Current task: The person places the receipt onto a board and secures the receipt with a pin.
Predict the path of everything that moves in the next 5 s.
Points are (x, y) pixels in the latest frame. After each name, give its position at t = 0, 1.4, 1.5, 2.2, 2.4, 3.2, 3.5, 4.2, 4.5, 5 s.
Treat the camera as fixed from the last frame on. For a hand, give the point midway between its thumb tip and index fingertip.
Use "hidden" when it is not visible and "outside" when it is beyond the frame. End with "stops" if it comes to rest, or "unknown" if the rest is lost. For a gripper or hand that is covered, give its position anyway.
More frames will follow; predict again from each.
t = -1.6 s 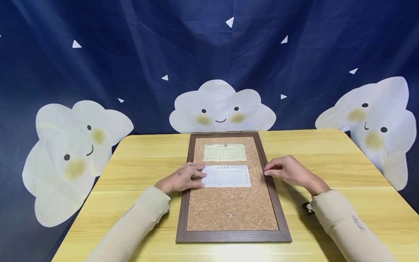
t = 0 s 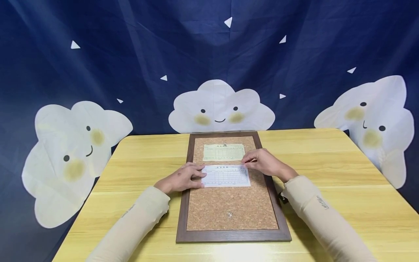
small clear push pin: (242, 164) (228, 161) (226, 161) (223, 166) stops
right hand: (242, 166) (227, 162) (226, 162) (222, 168) stops

